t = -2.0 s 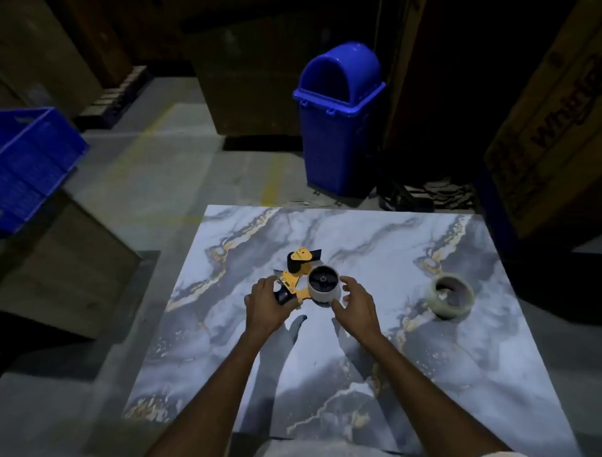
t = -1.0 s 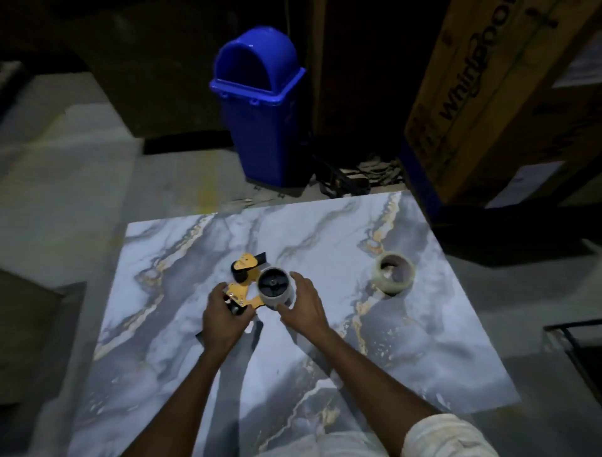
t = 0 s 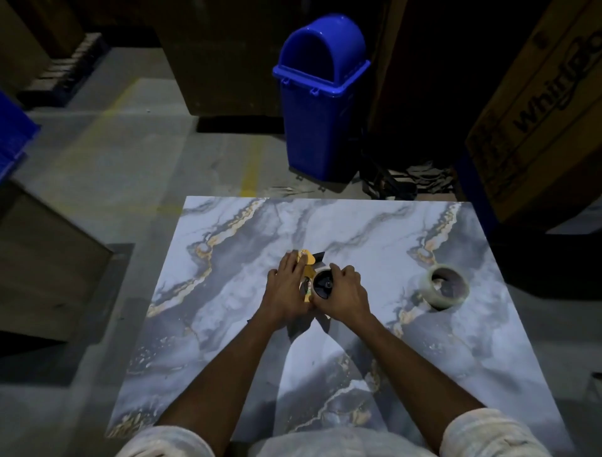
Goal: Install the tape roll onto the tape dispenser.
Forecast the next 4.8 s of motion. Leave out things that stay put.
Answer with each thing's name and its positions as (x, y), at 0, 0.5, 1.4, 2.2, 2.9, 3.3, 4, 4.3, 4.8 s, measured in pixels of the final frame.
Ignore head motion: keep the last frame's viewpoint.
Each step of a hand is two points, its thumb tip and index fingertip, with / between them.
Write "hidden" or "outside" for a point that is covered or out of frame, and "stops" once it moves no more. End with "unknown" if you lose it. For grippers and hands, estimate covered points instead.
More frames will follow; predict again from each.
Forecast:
yellow and black tape dispenser: (306, 280) (306, 280) (312, 284) (297, 289) stops
empty cardboard tape core: (324, 285) (323, 284) (342, 259) (441, 336) (454, 355) (459, 362) stops
clear tape roll: (445, 287) (445, 287) (445, 287) (445, 287) (445, 287) (445, 285) (419, 288) (405, 292) (391, 300)
left hand: (317, 301)/(303, 253) (309, 302)/(300, 252) (316, 308)/(304, 254) (389, 349)/(382, 325) (409, 351)/(391, 320) (395, 338)/(372, 311) (403, 297)/(404, 303) (398, 278)/(406, 285) (391, 311)/(396, 307)
right hand: (312, 295)/(332, 268) (309, 296)/(330, 275) (326, 275)/(345, 238) (428, 349)/(458, 326) (449, 336)/(476, 317) (431, 304)/(450, 290) (436, 297)/(435, 290) (422, 315)/(425, 299) (423, 284)/(405, 296)

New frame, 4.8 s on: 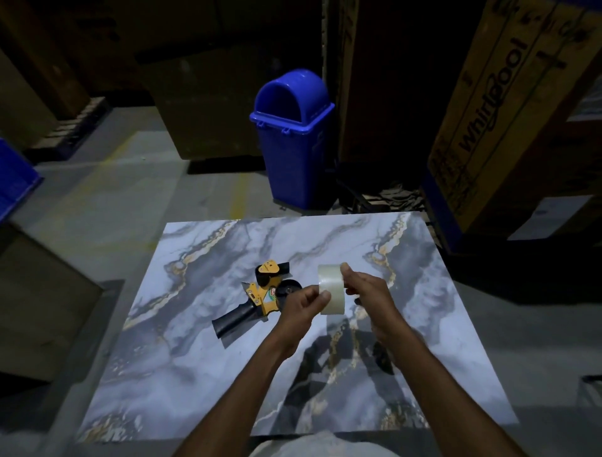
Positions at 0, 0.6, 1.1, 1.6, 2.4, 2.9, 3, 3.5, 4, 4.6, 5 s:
clear tape roll: (331, 288) (316, 289) (307, 301) (285, 295) (292, 310) (278, 313) (276, 313) (279, 309) (281, 310) (283, 315) (289, 314)
left hand: (326, 294)/(333, 293) (304, 276)/(317, 283) (299, 303)/(308, 298) (274, 280)/(287, 286) (270, 310)/(285, 304) (265, 293)/(278, 292) (264, 290)/(275, 290) (261, 295)/(276, 292) (268, 293)/(280, 298) (269, 309)/(282, 307) (275, 300)/(289, 302)
right hand: (344, 265)/(336, 280) (323, 303)/(322, 292) (315, 285)/(310, 299) (285, 299)/(284, 293) (269, 305)/(295, 286) (267, 339)/(271, 287) (271, 340)/(268, 289) (256, 311)/(280, 288) (264, 333)/(281, 286) (269, 336)/(284, 292) (274, 336)/(288, 288)

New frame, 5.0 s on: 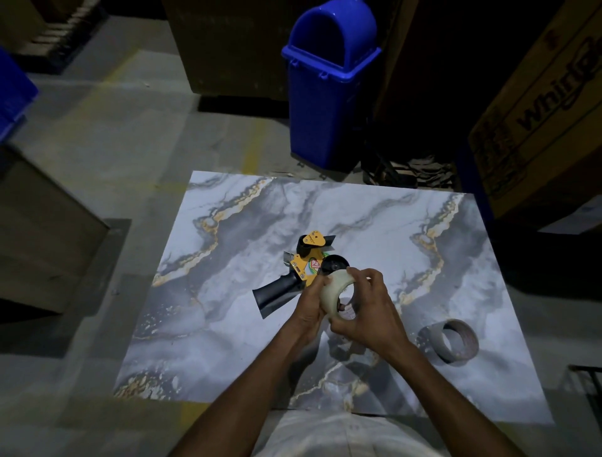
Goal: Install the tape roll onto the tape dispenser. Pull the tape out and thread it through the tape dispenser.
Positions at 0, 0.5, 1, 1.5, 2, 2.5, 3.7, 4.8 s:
yellow and black tape dispenser: (305, 266) (305, 266) (305, 266) (303, 266) (303, 265) (302, 267) (352, 297) (409, 338)
clear tape roll: (340, 295) (346, 271) (339, 264) (331, 264) (328, 263) (329, 269) (402, 303) (425, 333)
left hand: (329, 280)/(339, 282) (337, 261)/(343, 259) (327, 257)/(322, 260) (309, 279)/(294, 257) (311, 279)/(292, 252) (311, 281)/(293, 253) (350, 340)/(344, 335) (415, 382)/(411, 379)
right hand: (332, 322)/(348, 270) (342, 298)/(356, 251) (338, 291)/(341, 239) (320, 285)/(338, 244) (320, 283)/(336, 249) (323, 289)/(332, 255) (387, 314)/(412, 278) (443, 356)/(440, 345)

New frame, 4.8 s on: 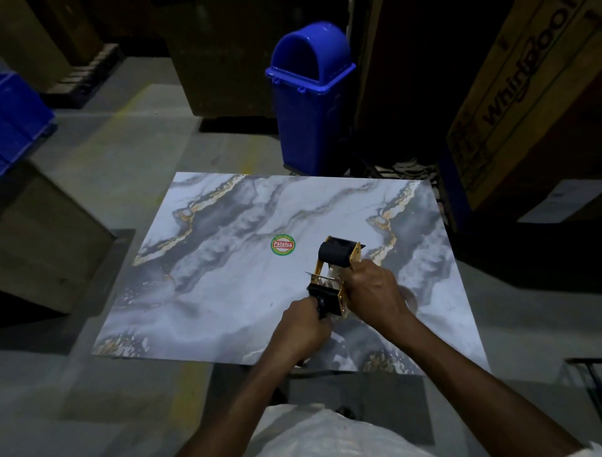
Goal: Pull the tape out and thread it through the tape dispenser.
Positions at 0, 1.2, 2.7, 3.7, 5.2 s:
yellow and black tape dispenser: (328, 284) (315, 282) (304, 276) (302, 271) (294, 260)
clear tape roll: (342, 279) (320, 283) (309, 276) (326, 268) (339, 255)
left hand: (329, 317)/(327, 316) (306, 319)/(305, 304) (299, 315)/(294, 302) (307, 299)/(305, 301) (293, 286)/(297, 292)
right hand: (362, 301)/(357, 290) (346, 280)/(340, 281) (332, 293)/(327, 278) (324, 279)/(321, 259) (343, 287)/(345, 220)

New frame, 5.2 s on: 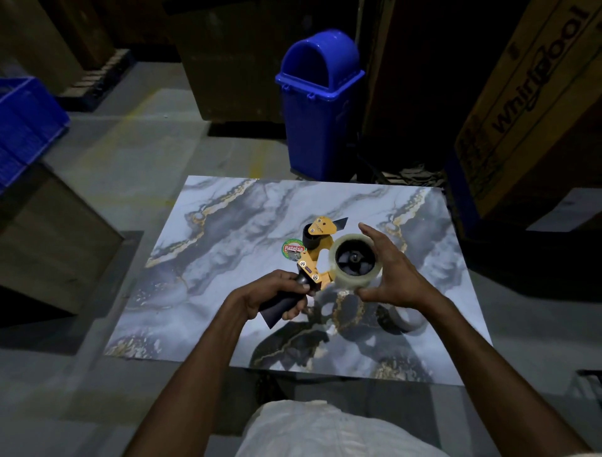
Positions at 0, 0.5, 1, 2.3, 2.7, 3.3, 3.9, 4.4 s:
yellow and black tape dispenser: (309, 265) (305, 253) (302, 251) (327, 244) (324, 241) (324, 236) (325, 239) (329, 252)
clear tape roll: (355, 261) (348, 237) (342, 233) (353, 231) (352, 231) (356, 229) (360, 237) (355, 257)
left hand: (308, 291)/(312, 297) (309, 273)/(315, 281) (309, 270)/(314, 278) (336, 269)/(334, 272) (332, 267)/(333, 267) (329, 264)/(326, 265) (329, 270)/(326, 270) (328, 284)/(326, 283)
right hand: (358, 293)/(361, 226) (347, 271)/(371, 257) (354, 257)/(359, 257) (354, 255)/(362, 248) (351, 259)/(350, 244) (354, 255)/(350, 246) (369, 261)/(360, 260) (346, 249)/(362, 263)

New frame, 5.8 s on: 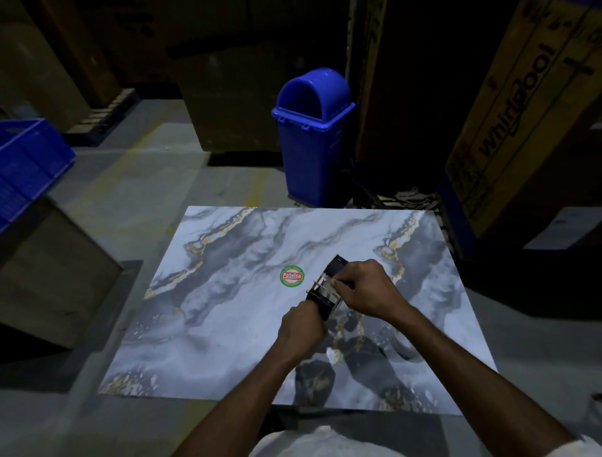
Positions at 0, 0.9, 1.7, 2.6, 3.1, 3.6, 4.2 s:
yellow and black tape dispenser: (325, 290) (330, 285) (322, 282) (314, 283) (314, 283) (315, 281) (313, 277)
clear tape roll: (334, 291) (334, 283) (326, 283) (337, 276) (333, 276) (336, 271) (334, 271)
left hand: (316, 325)/(314, 313) (312, 315)/(310, 305) (308, 311)/(307, 305) (312, 313)/(309, 303) (312, 312)/(309, 304) (311, 311)/(310, 301) (310, 306)/(308, 300)
right hand: (341, 282)/(351, 292) (363, 231)/(361, 237) (355, 227)/(353, 235) (344, 233)/(346, 245) (331, 233)/(332, 240) (345, 229)/(351, 242) (335, 238)/(336, 239)

